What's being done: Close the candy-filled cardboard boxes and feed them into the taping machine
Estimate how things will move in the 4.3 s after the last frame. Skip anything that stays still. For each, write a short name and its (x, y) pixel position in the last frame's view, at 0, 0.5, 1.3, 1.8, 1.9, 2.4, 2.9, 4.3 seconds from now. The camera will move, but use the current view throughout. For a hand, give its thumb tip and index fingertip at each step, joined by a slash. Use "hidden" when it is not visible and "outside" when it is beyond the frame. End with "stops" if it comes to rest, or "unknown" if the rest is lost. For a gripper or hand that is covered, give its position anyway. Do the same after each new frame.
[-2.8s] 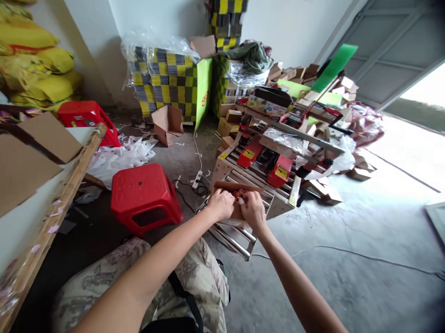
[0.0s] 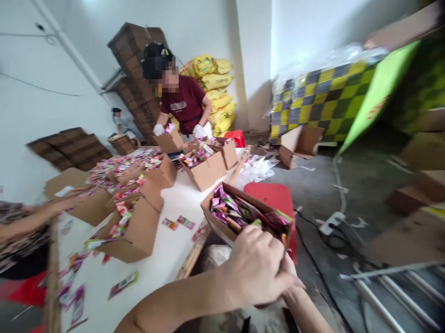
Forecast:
candy-filled cardboard box: (247, 220) outside outside outside outside outside outside outside
right hand: (262, 244)/(251, 233) outside outside outside outside outside outside outside

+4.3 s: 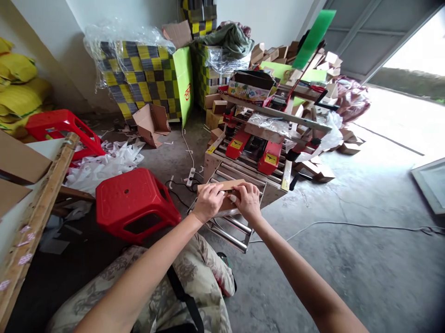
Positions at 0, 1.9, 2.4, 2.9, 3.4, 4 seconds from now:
candy-filled cardboard box: hidden hidden outside (214, 204) (242, 202) (232, 205)

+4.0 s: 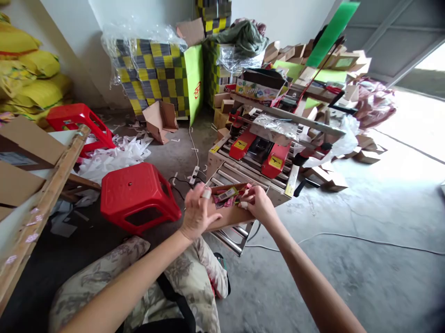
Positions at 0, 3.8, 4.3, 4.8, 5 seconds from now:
candy-filled cardboard box: hidden hidden (67, 286) (209, 199) (219, 201)
right hand: (246, 201)/(243, 191) outside unknown

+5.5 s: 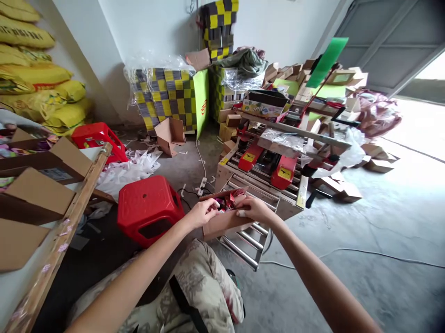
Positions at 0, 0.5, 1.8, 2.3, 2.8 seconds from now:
candy-filled cardboard box: (226, 213) (224, 214) (220, 214) (220, 219) (221, 224)
left hand: (219, 215)/(220, 210) (213, 208)/(200, 192) (221, 211)/(202, 190) unknown
right hand: (237, 215)/(236, 210) (222, 213)/(217, 209) unknown

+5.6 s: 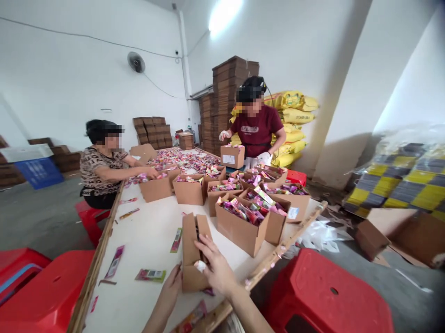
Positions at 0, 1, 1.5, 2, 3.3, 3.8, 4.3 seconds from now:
candy-filled cardboard box: (197, 252) (194, 239) (181, 204) (184, 195) (188, 193) stops
candy-filled cardboard box: (241, 223) (241, 223) (241, 223) (241, 223) (190, 259) (202, 251) hidden
candy-filled cardboard box: (268, 212) (268, 212) (268, 212) (268, 212) (220, 238) stops
candy-filled cardboard box: (224, 193) (224, 193) (224, 193) (224, 193) (152, 270) (170, 256) hidden
candy-filled cardboard box: (290, 200) (290, 200) (290, 200) (290, 200) (290, 200) (290, 200) (279, 208)
right hand: (197, 267)/(195, 244) (204, 239)/(205, 231) (209, 278)/(205, 256) unknown

